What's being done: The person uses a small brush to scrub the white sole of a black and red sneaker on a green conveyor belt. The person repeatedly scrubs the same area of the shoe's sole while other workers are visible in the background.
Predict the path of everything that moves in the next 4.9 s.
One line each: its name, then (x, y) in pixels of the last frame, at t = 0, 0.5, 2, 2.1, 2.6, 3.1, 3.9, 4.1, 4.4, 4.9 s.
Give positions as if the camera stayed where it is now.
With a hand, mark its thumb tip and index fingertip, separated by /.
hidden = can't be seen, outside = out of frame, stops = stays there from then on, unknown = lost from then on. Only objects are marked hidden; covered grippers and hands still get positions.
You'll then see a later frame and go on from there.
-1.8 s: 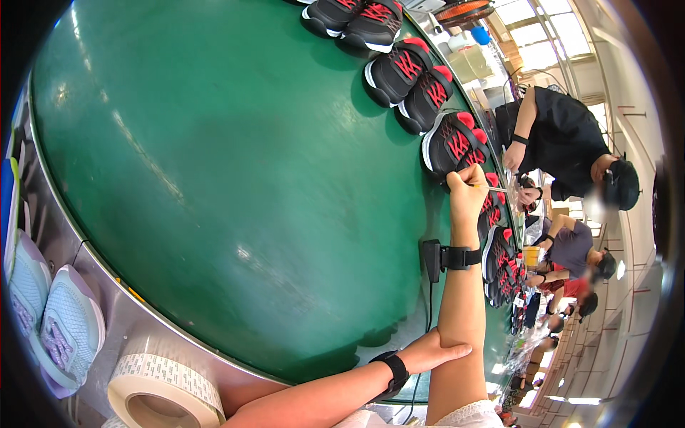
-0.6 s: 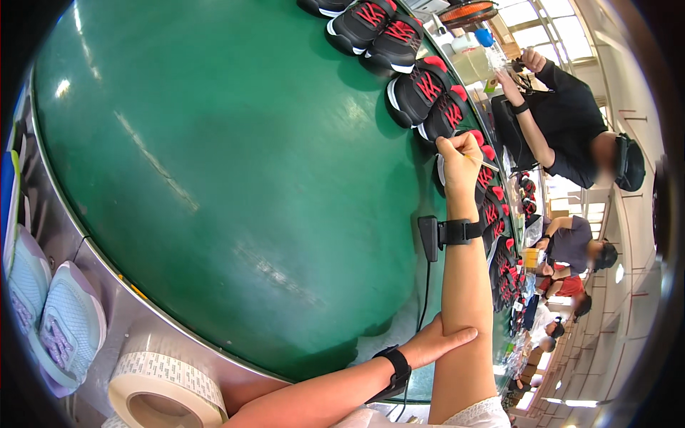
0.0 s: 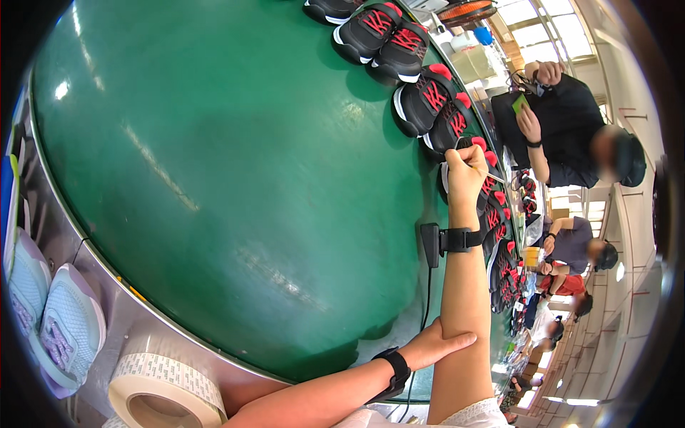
small thin brush: (484, 172) (484, 179) (469, 145) (471, 147) (469, 149) (478, 156) (453, 91) (453, 91) (457, 94) (461, 96)
left hand: (475, 334)/(471, 317) (471, 339)/(469, 324) (467, 331)/(462, 311) (465, 332)/(462, 313) (460, 334)/(460, 316) (458, 339)/(460, 321) (462, 299)/(460, 276) (460, 298)/(457, 277) (457, 298)/(455, 278) (451, 301)/(450, 280)
right hand: (452, 152)/(459, 159) (453, 160)/(460, 167) (428, 127)/(437, 132) (430, 128)/(439, 134) (432, 134)/(442, 139) (444, 125)/(452, 134) (408, 70)/(417, 79) (409, 72)/(418, 80) (415, 79)/(422, 84) (424, 83)/(431, 89)

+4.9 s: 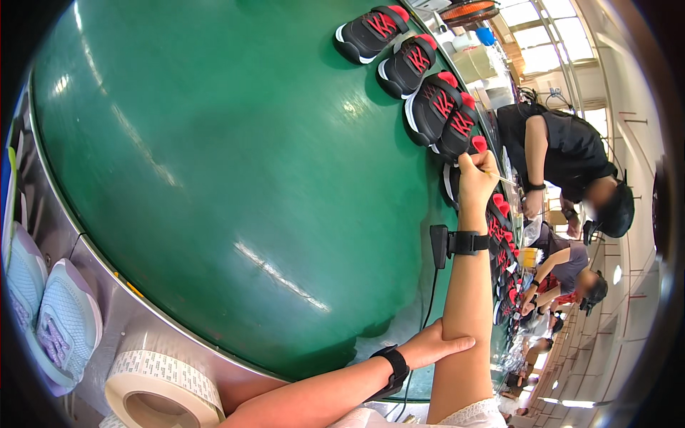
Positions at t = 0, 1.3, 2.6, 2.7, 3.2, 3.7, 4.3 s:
small thin brush: (495, 175) (472, 146) (472, 151) (472, 151) (473, 119) (449, 93) (451, 97)
left hand: (474, 341)/(471, 320) (465, 343)/(466, 327) (453, 356)/(453, 334) (452, 357)/(453, 334) (458, 346)/(455, 322) (456, 327)/(453, 305) (451, 328)/(451, 303)
right hand: (465, 157)/(471, 166) (441, 133)/(443, 138) (448, 141)/(450, 147) (448, 143)/(451, 147) (442, 102)/(443, 106) (418, 82)/(420, 88) (420, 87)/(423, 94)

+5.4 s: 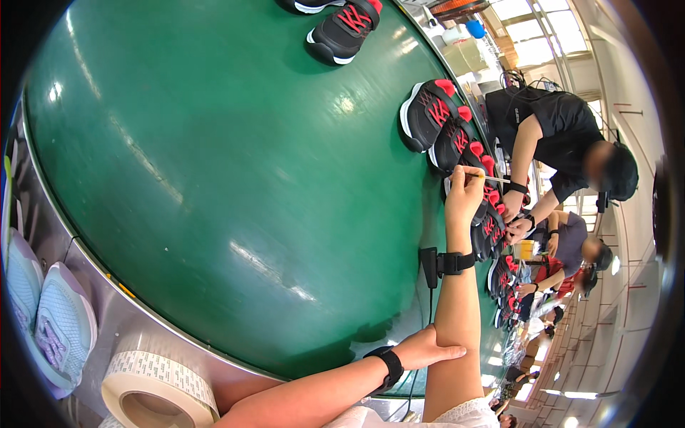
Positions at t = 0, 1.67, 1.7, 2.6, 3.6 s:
small thin brush: (481, 177) (462, 155) stops
left hand: (464, 351)/(460, 329) (457, 341)/(451, 319) (457, 341)/(451, 319) (448, 345)/(447, 323) (442, 349)/(440, 318)
right hand: (460, 166)/(461, 171) (436, 141)/(438, 148) (436, 142)/(439, 148) (442, 150)/(444, 156) (443, 147)/(445, 154)

